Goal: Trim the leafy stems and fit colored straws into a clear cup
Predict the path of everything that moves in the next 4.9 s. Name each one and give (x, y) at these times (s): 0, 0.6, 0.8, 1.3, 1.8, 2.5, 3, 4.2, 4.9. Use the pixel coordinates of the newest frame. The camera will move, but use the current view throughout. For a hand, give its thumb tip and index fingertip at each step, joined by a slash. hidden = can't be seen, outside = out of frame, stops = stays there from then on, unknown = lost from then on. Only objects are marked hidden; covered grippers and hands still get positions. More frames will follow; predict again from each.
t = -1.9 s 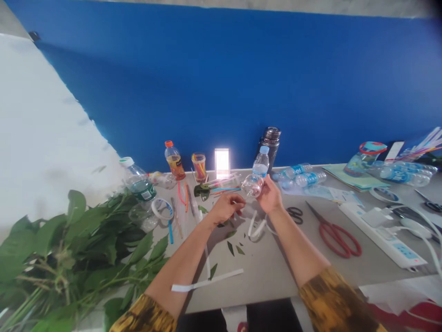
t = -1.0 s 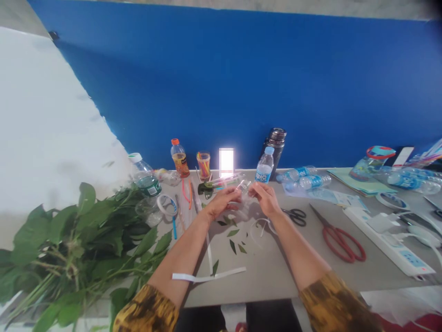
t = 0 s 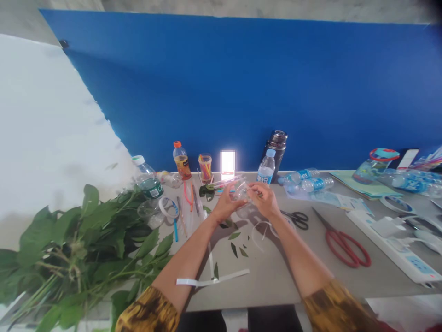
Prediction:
pale pink straw: hidden hidden hidden hidden hidden hidden (186, 197) (182, 164) (240, 185)
left hand: (247, 202)/(239, 182) (244, 196)/(238, 185) (244, 197)/(238, 185) (244, 195)/(237, 183) (239, 195)/(238, 188) (196, 186)/(195, 195) (204, 198)/(200, 194) (191, 178)/(192, 178) (240, 202)/(235, 193)
right hand: (248, 191)/(249, 196) (251, 186)/(251, 184) (246, 189)/(248, 182) (245, 192)/(247, 181) (244, 193)/(246, 186) (243, 194)/(244, 185) (242, 195)/(243, 186) (243, 195)/(242, 186) (257, 189)/(248, 183)

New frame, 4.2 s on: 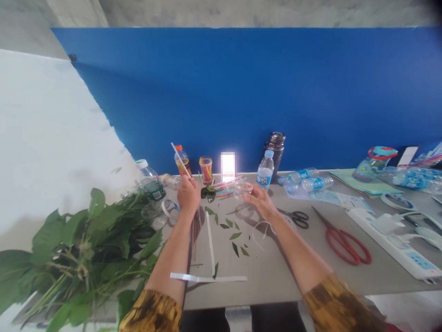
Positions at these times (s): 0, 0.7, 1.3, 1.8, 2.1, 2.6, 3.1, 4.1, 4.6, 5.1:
clear plastic cup: (242, 191) (246, 189) (248, 195) (254, 191) (265, 181) (240, 192) (240, 193) (241, 190) stops
pale pink straw: (184, 167) (240, 186) (244, 206) (226, 186) (213, 181) (221, 170) (227, 168) (236, 167) stops
left hand: (192, 180)/(194, 180) (240, 202)/(235, 193) (235, 194)/(235, 193) (225, 188)/(228, 191) (215, 185)/(218, 188) (233, 188)/(233, 185) (234, 190)/(235, 184) (234, 189)/(235, 189) stops
right hand: (243, 196)/(242, 187) (257, 189)/(248, 183) (257, 196)/(244, 196) (266, 190)/(248, 188) (276, 182)/(256, 176) (246, 195)/(240, 189) (245, 196)/(240, 190) (244, 196)/(242, 187) stops

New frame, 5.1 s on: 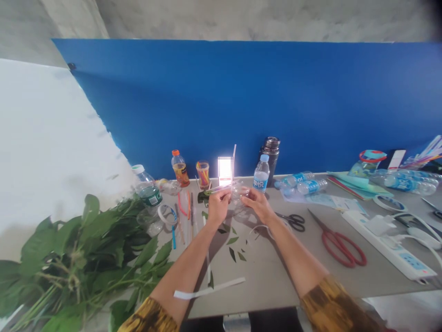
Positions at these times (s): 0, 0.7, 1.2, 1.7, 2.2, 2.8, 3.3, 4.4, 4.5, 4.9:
clear plastic cup: (238, 194) (238, 197) (237, 197) (237, 196) (236, 200) stops
pale pink straw: (233, 171) (233, 173) (230, 176) (228, 180) (230, 185) (231, 186) stops
left hand: (229, 194)/(233, 193) (232, 194)/(238, 189) (234, 195)/(238, 191) (232, 197)/(233, 192) (231, 198)/(229, 195) (227, 193)/(227, 198) (229, 201)/(231, 196) (230, 210)/(233, 195) (230, 208)/(232, 193) (228, 202)/(232, 196)
right hand: (241, 198)/(240, 189) (245, 199)/(240, 190) (244, 200)/(239, 188) (236, 204)/(240, 188) (238, 205)/(238, 192) (246, 208)/(244, 192) (249, 204)/(244, 196) (248, 206)/(242, 195) (248, 204)/(243, 195) (272, 198)/(271, 202)

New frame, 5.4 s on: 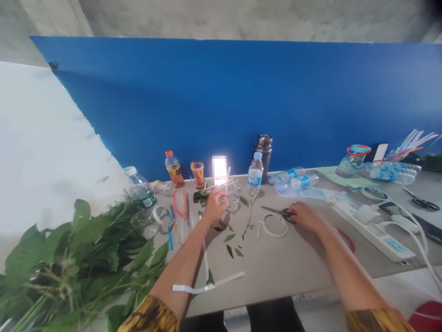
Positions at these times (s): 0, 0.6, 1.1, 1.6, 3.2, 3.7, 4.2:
pale pink straw: (227, 186) (226, 183) (229, 185) (228, 185) (244, 198) (227, 197) (227, 194)
short pale straw piece: hidden hidden hidden hidden hidden (242, 202) (246, 184)
small black scissors: (285, 214) (267, 204) (242, 202) (239, 202) hidden (285, 206) (285, 206)
left hand: (225, 203)/(229, 197) (225, 196)/(227, 198) (228, 197)/(229, 199) (226, 186)/(226, 179) (248, 209)/(246, 205) (240, 212)/(240, 210) (227, 203)/(224, 200)
right hand: (293, 217)/(290, 216) (259, 207)/(261, 209) (239, 208)/(248, 208) (234, 207)/(244, 209) unknown

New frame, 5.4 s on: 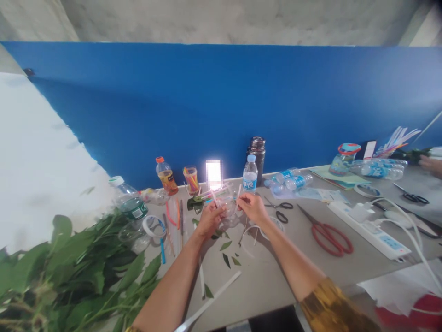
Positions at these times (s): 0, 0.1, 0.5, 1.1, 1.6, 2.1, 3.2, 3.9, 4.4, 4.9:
pale pink straw: (214, 198) (214, 198) (216, 199) (216, 199) (215, 199) (215, 200) (228, 196) (228, 195) (236, 196) (236, 196)
short pale straw piece: (238, 197) (238, 197) (239, 198) (232, 204) (232, 201) (232, 202) hidden hidden hidden hidden
right hand: (238, 201)/(238, 204) (237, 201)/(237, 204) (238, 200)/(240, 206) (234, 204)/(236, 207) (233, 202)/(235, 206) (232, 200)/(230, 205) (230, 207)/(224, 201) (230, 208)/(231, 205) (235, 208)/(236, 211) (238, 198)/(238, 202)

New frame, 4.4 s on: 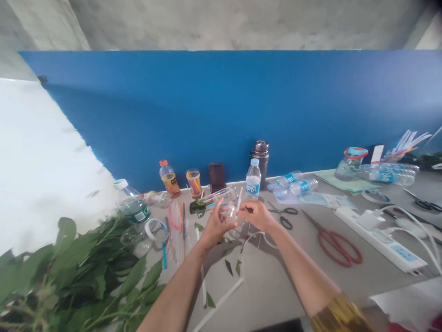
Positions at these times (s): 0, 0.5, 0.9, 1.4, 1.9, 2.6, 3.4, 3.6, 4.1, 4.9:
left hand: (238, 223)/(227, 200) (233, 212)/(232, 217) (233, 213)/(231, 219) (236, 215)/(233, 221) (235, 215)/(233, 221) (235, 216)/(224, 206) (235, 217)/(231, 206) (236, 217)/(231, 206) (233, 214)/(229, 205) (235, 215)/(233, 209)
right hand: (238, 213)/(239, 216) (241, 202)/(242, 207) (238, 209)/(240, 211) (237, 210)/(238, 212) (238, 208)/(239, 213) (236, 211)/(236, 216) (236, 215)/(234, 218) (236, 215)/(235, 220) (237, 208)/(236, 209) (237, 214)/(237, 215)

